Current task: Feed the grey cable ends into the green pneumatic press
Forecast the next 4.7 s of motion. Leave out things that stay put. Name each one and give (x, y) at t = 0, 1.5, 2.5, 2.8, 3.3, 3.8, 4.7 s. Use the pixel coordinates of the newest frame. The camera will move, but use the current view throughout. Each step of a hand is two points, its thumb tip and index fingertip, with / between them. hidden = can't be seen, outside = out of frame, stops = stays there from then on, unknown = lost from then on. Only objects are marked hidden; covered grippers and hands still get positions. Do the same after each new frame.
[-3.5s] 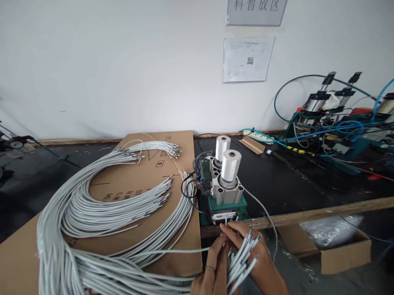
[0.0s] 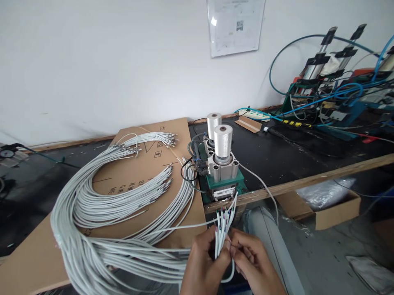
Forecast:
left hand: (228, 243)/(229, 253) (224, 241)/(226, 244) (225, 240)/(229, 246) (225, 240)/(229, 245) (223, 244)/(220, 232) (223, 244)/(222, 231) (224, 243)/(228, 249)
right hand: (229, 243)/(237, 263) (228, 234)/(230, 251) (229, 237)/(233, 257) (229, 236)/(232, 255) (229, 238)/(229, 257) (231, 238)/(231, 257) (232, 241)/(228, 258)

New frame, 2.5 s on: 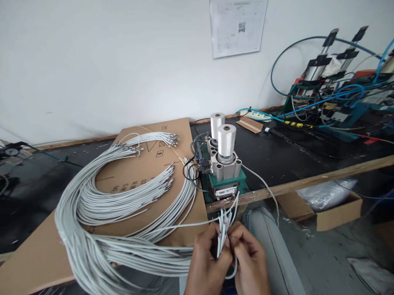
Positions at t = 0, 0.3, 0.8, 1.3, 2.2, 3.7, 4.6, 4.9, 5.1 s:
single grey cable: (236, 261) (236, 260) (234, 259) (233, 256) (233, 261) (233, 274) stops
left hand: (227, 238)/(231, 244) (227, 238)/(231, 243) (225, 242)/(222, 230) (225, 242)/(224, 229) (225, 240)/(229, 247) (232, 243)/(231, 247) (229, 246)/(230, 250) (225, 247)/(226, 243) (228, 250)/(227, 252)
right hand: (231, 235)/(235, 255) (231, 234)/(234, 253) (231, 236)/(231, 255) (233, 236)/(232, 255) (234, 239)/(229, 256) (232, 250)/(230, 258) (232, 251)/(229, 260) (232, 252)/(230, 264) (231, 255)/(230, 269)

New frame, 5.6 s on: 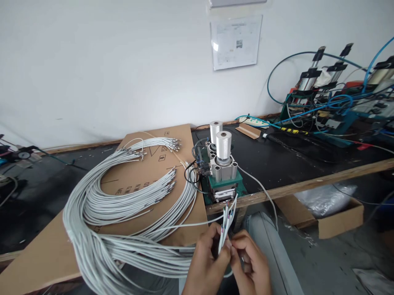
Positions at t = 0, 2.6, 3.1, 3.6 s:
bundle of grey cables: (225, 229) hidden hidden (239, 236)
single grey cable: (230, 271) (227, 200) stops
right hand: (231, 247)/(229, 258) (237, 212)/(225, 202) stops

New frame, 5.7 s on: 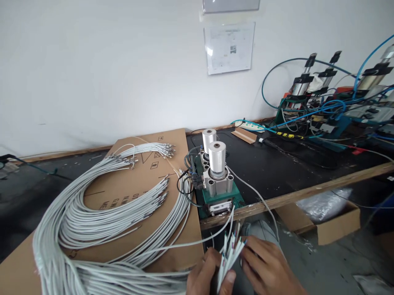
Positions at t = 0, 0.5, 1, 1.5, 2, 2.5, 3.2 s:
bundle of grey cables: hidden hidden (223, 249) (222, 256) (224, 258) (223, 256) (213, 251)
single grey cable: hidden (237, 245) (233, 284) (235, 293) (234, 292) (232, 292) outside
right hand: (248, 254)/(232, 248) (239, 237)/(236, 251) (235, 272)/(228, 289) (236, 280)/(231, 283) (233, 275)/(227, 280) (226, 262)/(229, 285) (224, 258)/(227, 285)

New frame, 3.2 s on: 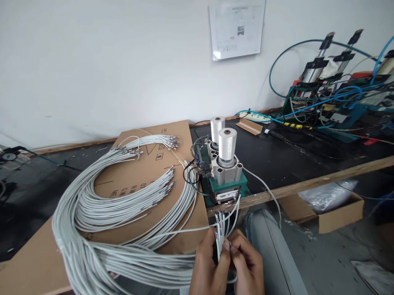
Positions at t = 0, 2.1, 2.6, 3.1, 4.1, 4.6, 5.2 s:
bundle of grey cables: (220, 236) hidden hidden (238, 222) hidden hidden (219, 227)
single grey cable: (235, 275) (233, 207) (230, 209) (232, 208) (240, 227) hidden hidden
right hand: (231, 242)/(234, 265) (245, 221)/(232, 209) (241, 215)/(227, 203) (241, 211)/(227, 200) (255, 236)/(237, 225) (257, 242)/(244, 237) (239, 235)/(241, 251)

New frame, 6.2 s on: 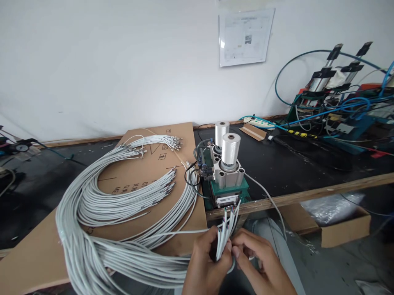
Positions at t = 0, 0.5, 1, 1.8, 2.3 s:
single grey cable: (234, 262) (235, 257) (232, 265) (235, 273) (233, 267)

